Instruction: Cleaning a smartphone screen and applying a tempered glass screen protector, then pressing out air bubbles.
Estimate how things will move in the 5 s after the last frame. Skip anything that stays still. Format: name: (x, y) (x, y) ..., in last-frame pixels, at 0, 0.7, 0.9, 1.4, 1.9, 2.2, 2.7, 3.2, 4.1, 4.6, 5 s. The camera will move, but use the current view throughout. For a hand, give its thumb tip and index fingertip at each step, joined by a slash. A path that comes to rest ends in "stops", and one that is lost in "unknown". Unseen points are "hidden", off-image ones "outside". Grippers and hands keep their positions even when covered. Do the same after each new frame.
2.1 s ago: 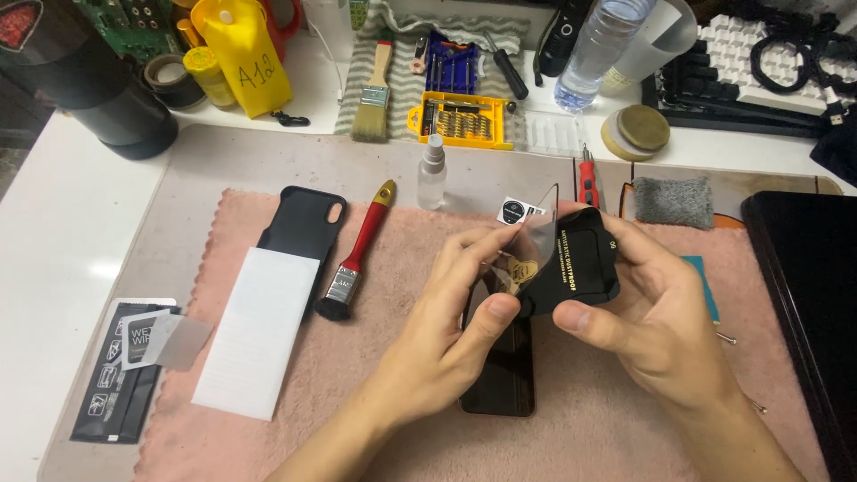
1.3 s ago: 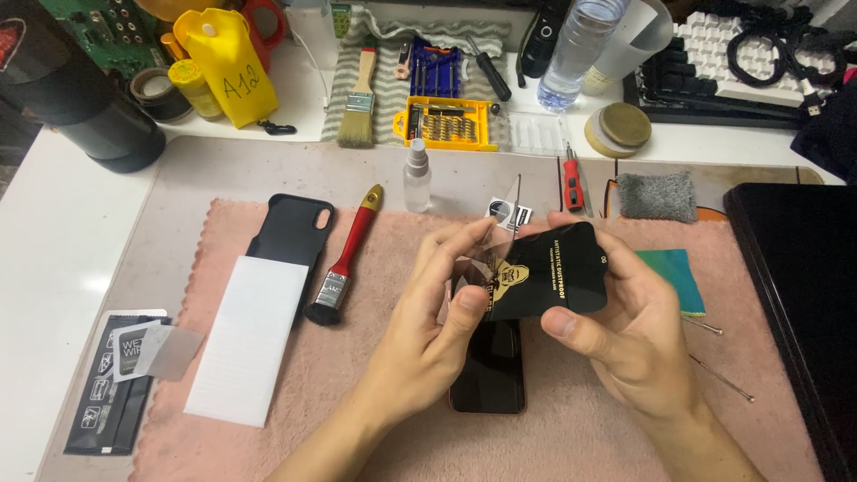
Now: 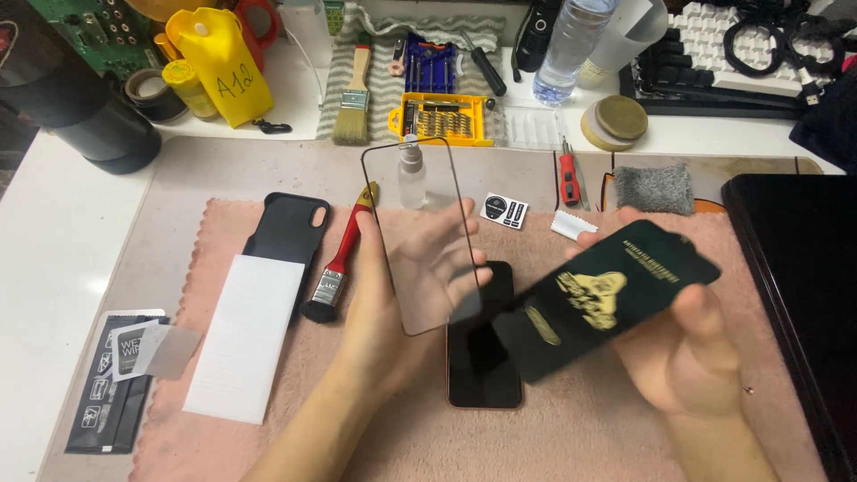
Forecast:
clear glass screen protector with black rim: (422, 234) (457, 273) (455, 272) (478, 267) (485, 206) (475, 236) (483, 316) (412, 308) (359, 337) (363, 303) (363, 308)
black backing sheet with gold Super Glass print: (603, 300) (651, 297) (651, 296) (600, 306) (224, 331) (259, 317) (247, 330) stops
small white cleaning wipe: (572, 225) (572, 225) (572, 225) (572, 225) (572, 225) (572, 225) (572, 225) (572, 225) (576, 255) (550, 244) (497, 280)
left hand: (361, 217)/(471, 203) (412, 229)/(524, 254) (413, 228)/(518, 253) (431, 235)/(520, 239) (444, 307)/(450, 264) (413, 284)/(427, 247) (408, 222)/(461, 209) (366, 265)/(447, 247) (310, 297)/(390, 264) (320, 266)/(388, 244) (315, 270)/(389, 244)
right hand: (691, 290)/(628, 218) (718, 227)/(616, 211) (722, 233)/(613, 214) (691, 220)/(548, 199) (107, 287)/(152, 241) (196, 263)/(239, 225) (191, 324)/(180, 235) (584, 294)/(568, 221) (594, 268)/(585, 257) (559, 258)/(560, 251) (508, 346)/(498, 306)

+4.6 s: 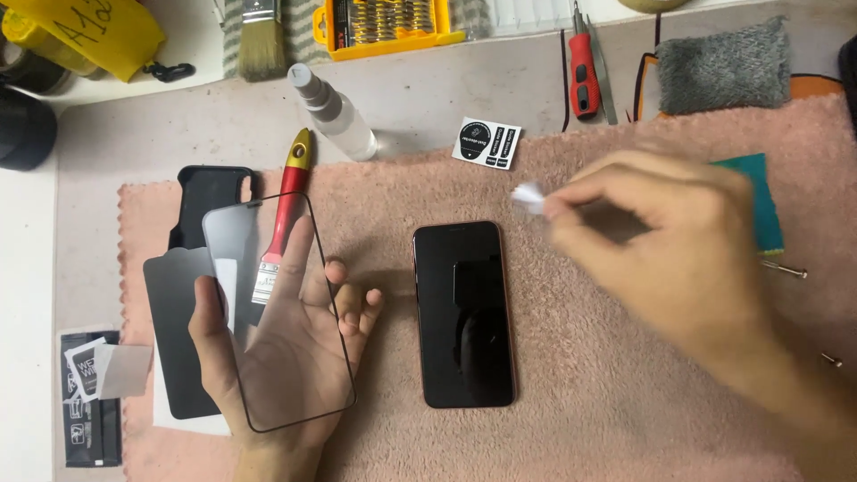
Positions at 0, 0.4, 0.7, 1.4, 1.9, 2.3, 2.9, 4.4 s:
clear glass screen protector with black rim: (279, 312) (279, 318) (285, 329) (281, 334) (279, 330) (278, 332) (280, 332) (299, 312)
small white cleaning wipe: (529, 198) (439, 275) (404, 259) (393, 417) (425, 395) (406, 388) (412, 380) (406, 321)
left hand: (199, 282)/(310, 220) (192, 289)/(310, 221) (202, 297)/(310, 241) (194, 308)/(314, 254) (191, 304)/(315, 250) (192, 307)/(310, 255) (194, 307)/(312, 255) (231, 289)/(305, 255)
right hand: (551, 208)/(551, 201) (470, 353)/(451, 304) (433, 352)/(404, 263) outside/(412, 411) (454, 388)/(458, 379) (452, 394)/(456, 379) (451, 370)/(451, 358) (435, 444)/(413, 343)

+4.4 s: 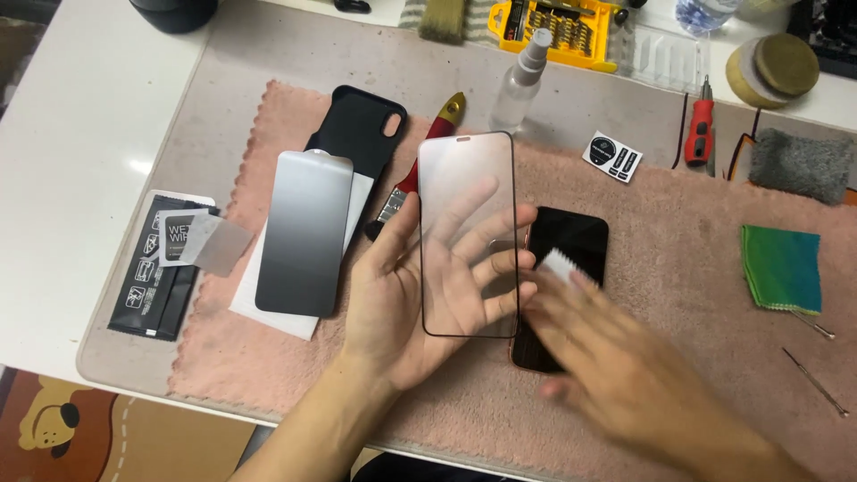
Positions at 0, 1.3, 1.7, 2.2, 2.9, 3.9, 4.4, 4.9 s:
small white cleaning wipe: (557, 272) (543, 328) (573, 234) (562, 301) (585, 234) (580, 237) (585, 348) (575, 351)
right hand: (540, 392)/(521, 306) (533, 450)/(519, 345) (576, 300)/(564, 225) (553, 414)/(527, 316) (578, 321)/(566, 232) (605, 299)/(568, 225) (601, 447)/(562, 364) (591, 445)/(555, 365)

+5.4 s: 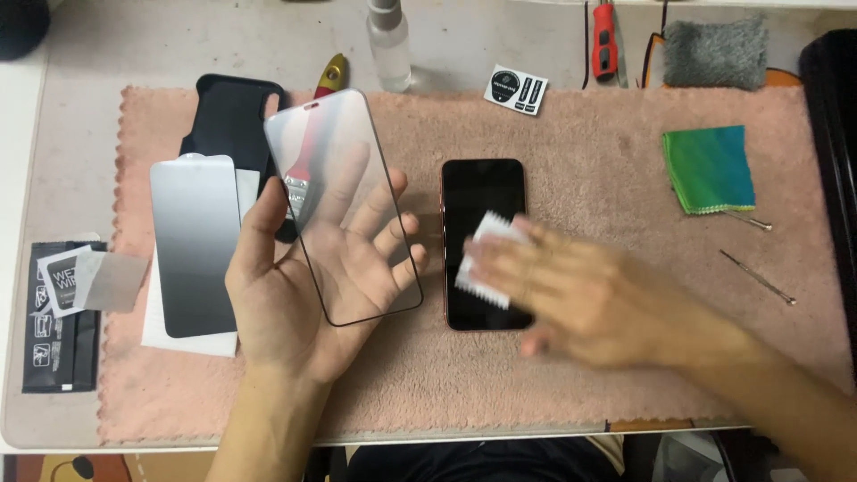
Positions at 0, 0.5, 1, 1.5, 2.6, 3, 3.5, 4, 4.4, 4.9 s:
clear glass screen protector with black rim: (343, 209) (347, 210) (343, 213) (352, 213) (461, 272) (479, 262) (526, 244) (507, 251) (493, 243) (491, 247)
small white cleaning wipe: (490, 258) (519, 254) (453, 191) (521, 245) (635, 222) stops
left hand: (278, 182)/(366, 154) (279, 181)/(372, 151) (270, 183)/(365, 148) (280, 178)/(372, 153) (513, 242)/(390, 124) (526, 234)/(428, 116) (491, 409)/(437, 126) (459, 381)/(402, 112) (469, 357)/(408, 112) (473, 349)/(416, 117)
right hand: (521, 350)/(466, 272) (535, 350)/(504, 256) (470, 299)/(418, 216) (516, 294)/(503, 259) (469, 397)/(504, 217) (502, 360)/(493, 180) (547, 351)/(594, 134) (526, 357)/(561, 163) (515, 356)/(544, 165) (528, 349)/(538, 167)

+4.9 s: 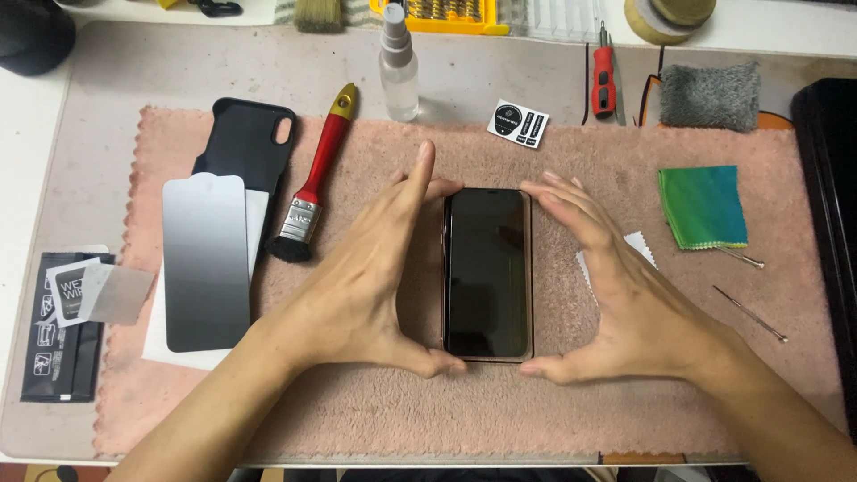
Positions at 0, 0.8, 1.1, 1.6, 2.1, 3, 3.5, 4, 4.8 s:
clear glass screen protector with black rim: (489, 274) (486, 268) (486, 262) (484, 226) (483, 223) (484, 245) stops
left hand: (468, 374)/(422, 151) (460, 371)/(434, 157) (459, 367)/(428, 159) (438, 290)/(445, 166) (448, 278)/(455, 175) (460, 279)/(474, 216) stops
right hand: (522, 375)/(537, 200) (513, 370)/(523, 209) (508, 371)/(530, 204) (553, 330)/(520, 212) (550, 291)/(512, 232) (543, 274)/(502, 247) (539, 286)/(500, 245) (537, 289)/(501, 245) (540, 275)/(500, 245)

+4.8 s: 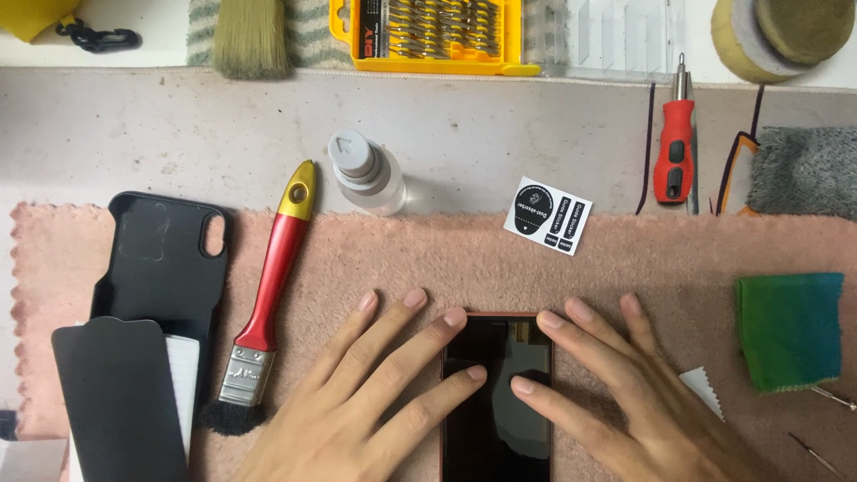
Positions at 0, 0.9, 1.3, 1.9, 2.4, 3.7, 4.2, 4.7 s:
clear glass screen protector with black rim: (497, 408) (498, 410) (499, 435) stops
left hand: outside/(483, 369) outside/(485, 366) outside/(489, 374) outside/(482, 393) outside/(482, 396) outside/(467, 376) outside/(462, 377) outside/(457, 374)
right hand: (571, 441)/(517, 383) (564, 467)/(515, 381) outside/(513, 380) outside/(510, 392) outside/(521, 380) (560, 437)/(522, 335) (595, 380)/(596, 274) (558, 382)/(547, 370)

